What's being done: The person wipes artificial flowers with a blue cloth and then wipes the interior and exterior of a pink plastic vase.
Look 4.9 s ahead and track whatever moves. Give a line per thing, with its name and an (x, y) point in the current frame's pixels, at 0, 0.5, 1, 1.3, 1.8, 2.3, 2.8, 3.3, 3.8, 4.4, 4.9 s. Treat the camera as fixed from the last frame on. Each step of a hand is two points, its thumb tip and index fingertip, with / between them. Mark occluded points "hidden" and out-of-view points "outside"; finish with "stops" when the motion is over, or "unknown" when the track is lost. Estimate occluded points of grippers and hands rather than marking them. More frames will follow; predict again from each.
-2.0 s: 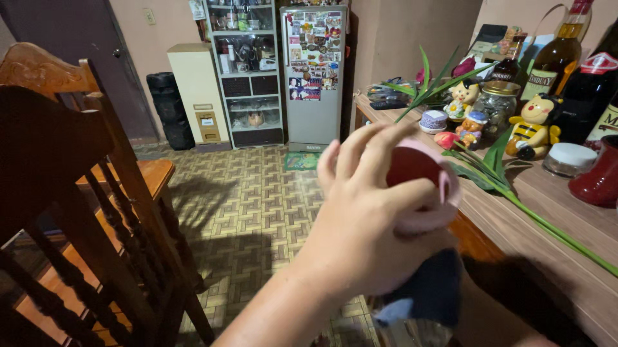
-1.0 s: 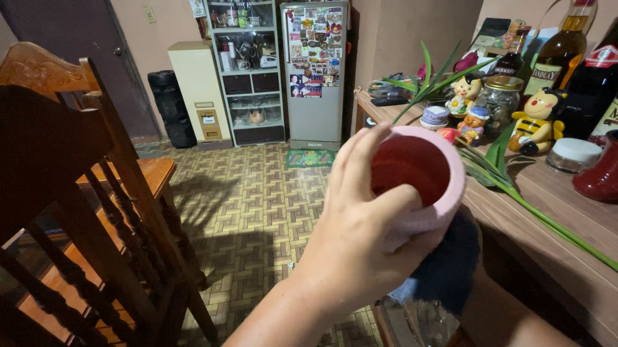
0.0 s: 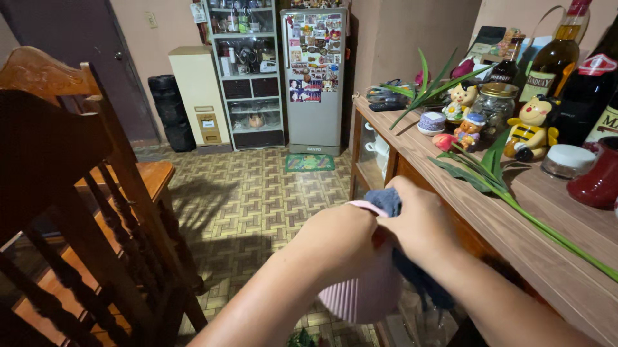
pink ribbed vase: (362, 275) (353, 270) (405, 253) (404, 252) (376, 254) (396, 244) (383, 246) (379, 240) (404, 237) (394, 256) (399, 257)
blue cloth: (406, 251) (411, 261) (442, 337) (452, 339) (459, 319) (450, 319) (539, 224) (564, 219) stops
left hand: (381, 244)/(367, 246) (358, 263)/(356, 252) (383, 230)/(377, 217) (390, 236)/(386, 217) (361, 249)/(364, 234) (367, 247)/(370, 229) (364, 238)/(362, 224) (369, 221)/(370, 206) (386, 223)/(392, 205) (365, 217)/(377, 221) (371, 241)/(380, 247)
right hand: (374, 217)/(389, 196) (405, 197)/(395, 210) (421, 247)/(402, 256) (424, 244)/(404, 253) (442, 219)/(421, 229) (473, 160)/(460, 172) (500, 159)/(509, 149) (450, 193)/(421, 208) (468, 235)/(400, 229) (455, 242)/(404, 242) (453, 251)/(419, 244)

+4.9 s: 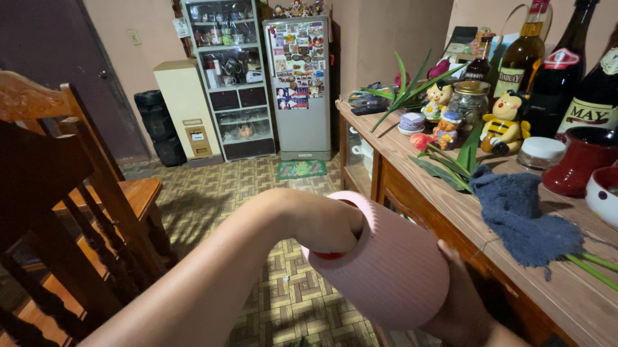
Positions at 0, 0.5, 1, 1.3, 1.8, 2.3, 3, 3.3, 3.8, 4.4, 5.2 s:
pink ribbed vase: (381, 260) (389, 240) (364, 239) (357, 237) (347, 239) (342, 235) (338, 227) (354, 227) (315, 232) (317, 226) (351, 231)
left hand: (349, 247)/(360, 252) (316, 162)/(315, 163) (276, 233)/(304, 235) (275, 244)/(302, 234) (294, 241)/(327, 240) (297, 238)/(328, 233) (294, 233)/(320, 228) (305, 231)/(334, 221) (321, 231)/(351, 212) (294, 250)/(320, 237) (264, 221)/(274, 219)
right hand: (435, 251)/(404, 246) (452, 232)/(406, 233) (435, 214)/(406, 212) (422, 211)/(407, 195) (403, 207)/(379, 168) (380, 206)/(365, 151) (403, 166)/(379, 167) (389, 206)/(377, 136) (309, 216)/(307, 152) (321, 184)/(303, 155) (412, 197)/(382, 207)

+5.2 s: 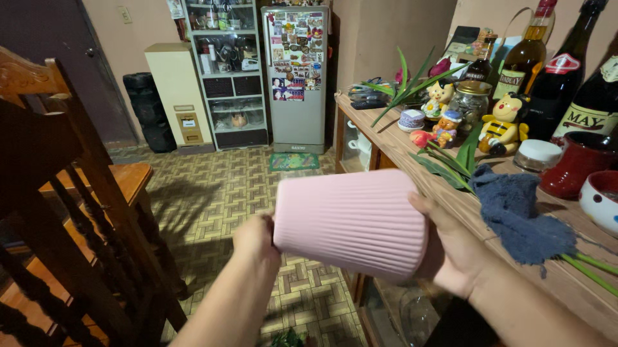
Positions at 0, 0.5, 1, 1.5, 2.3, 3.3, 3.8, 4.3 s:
pink ribbed vase: (351, 224) (368, 246) (358, 286) (388, 298) (449, 309) (401, 295) (356, 250) (364, 234)
blue cloth: (517, 215) (517, 215) (517, 215) (517, 215) (517, 215) (517, 215) (513, 223) (564, 130)
small grey translucent scrap: hidden (301, 177) hidden hidden hidden hidden (560, 285) (560, 285)
left hand: (262, 211)/(272, 209) (308, 191)/(310, 199) (337, 232)/(345, 232) (425, 180)/(432, 194) (569, 279)/(580, 270) (417, 279)/(412, 259) (339, 216)/(328, 224) (318, 189)/(320, 196)
right hand: (416, 192)/(383, 201) (420, 238)/(392, 243) (376, 243)/(369, 224) (410, 267)/(403, 263) (456, 310)/(446, 303) (411, 234)/(399, 235) (475, 201)/(481, 165) (570, 109)/(587, 79)

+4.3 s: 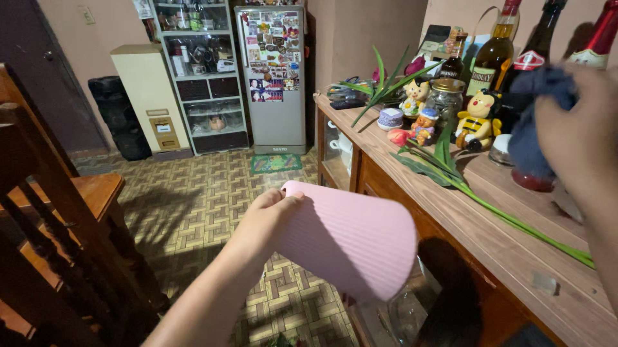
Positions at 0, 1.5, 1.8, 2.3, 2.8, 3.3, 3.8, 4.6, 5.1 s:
pink ribbed vase: (348, 239) (314, 189) (320, 187) (318, 179) (319, 182) (337, 183) (338, 184) (330, 191) (317, 204)
blue cloth: (536, 125) (325, 208) (358, 188) (364, 191) (327, 212) (298, 234) (327, 227) (322, 236) (325, 262)
left hand: (298, 196)/(301, 202) (283, 192)/(292, 189) (283, 185)/(292, 184) (280, 174)/(289, 165) (277, 186)/(288, 182) (282, 192)/(296, 179) (275, 191)/(288, 184) (282, 195)/(299, 189) (280, 207)/(291, 213)
right hand: (540, 105)/(555, 75) (329, 189)/(330, 164) (361, 166)/(368, 145) (369, 175)/(382, 148) (336, 203)/(340, 174) (306, 230)/(299, 202) (331, 208)/(328, 183) (334, 226)/(331, 194) (313, 220)/(321, 200)

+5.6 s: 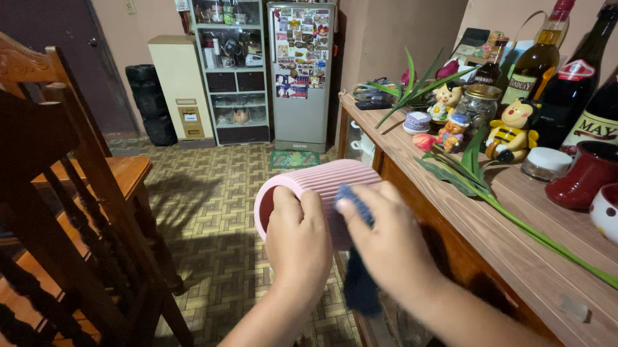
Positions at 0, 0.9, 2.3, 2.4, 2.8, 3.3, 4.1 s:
pink ribbed vase: (323, 200) (346, 233) (350, 243) (347, 242) (363, 241) (364, 257) (352, 258)
blue cloth: (357, 255) (394, 246) (403, 271) (383, 275) (427, 245) (399, 287) (357, 274)
left hand: (305, 190)/(303, 205) (345, 229)/(321, 233) (337, 221)/(334, 226) (348, 223)/(336, 227) (347, 232)/(346, 213) (346, 244)/(342, 219) (343, 251)/(332, 226)
right hand: (347, 208)/(355, 196) (386, 192)/(391, 184) (384, 201)/(378, 191) (360, 201)/(352, 186) (348, 200)/(345, 184) (345, 203)/(343, 178) (324, 220)/(322, 201)

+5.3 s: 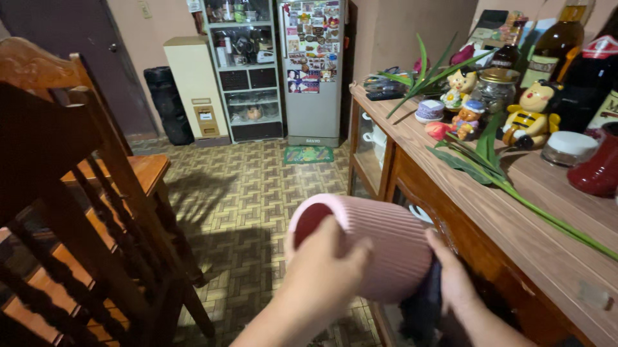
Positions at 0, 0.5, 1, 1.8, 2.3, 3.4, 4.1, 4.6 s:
pink ribbed vase: (365, 246) (347, 256) (345, 241) (359, 230) (351, 207) (327, 227) (303, 219) (348, 218)
blue cloth: (423, 299) (396, 276) (403, 252) (419, 241) (387, 217) (384, 247) (349, 219) (328, 264)
left hand: (366, 245)/(352, 235) (343, 241)/(344, 242) (355, 259)/(352, 252) (350, 251)/(345, 249) (362, 241)/(360, 231) (384, 272)/(366, 254) (326, 178)/(352, 192) (268, 208)/(306, 210)
right hand: (434, 231)/(407, 237) (368, 215)/(369, 203) (389, 199)/(378, 199) (388, 174)/(381, 178) (363, 161)/(359, 144) (370, 219)/(385, 197) (341, 220)/(346, 182) (309, 236)/(314, 213)

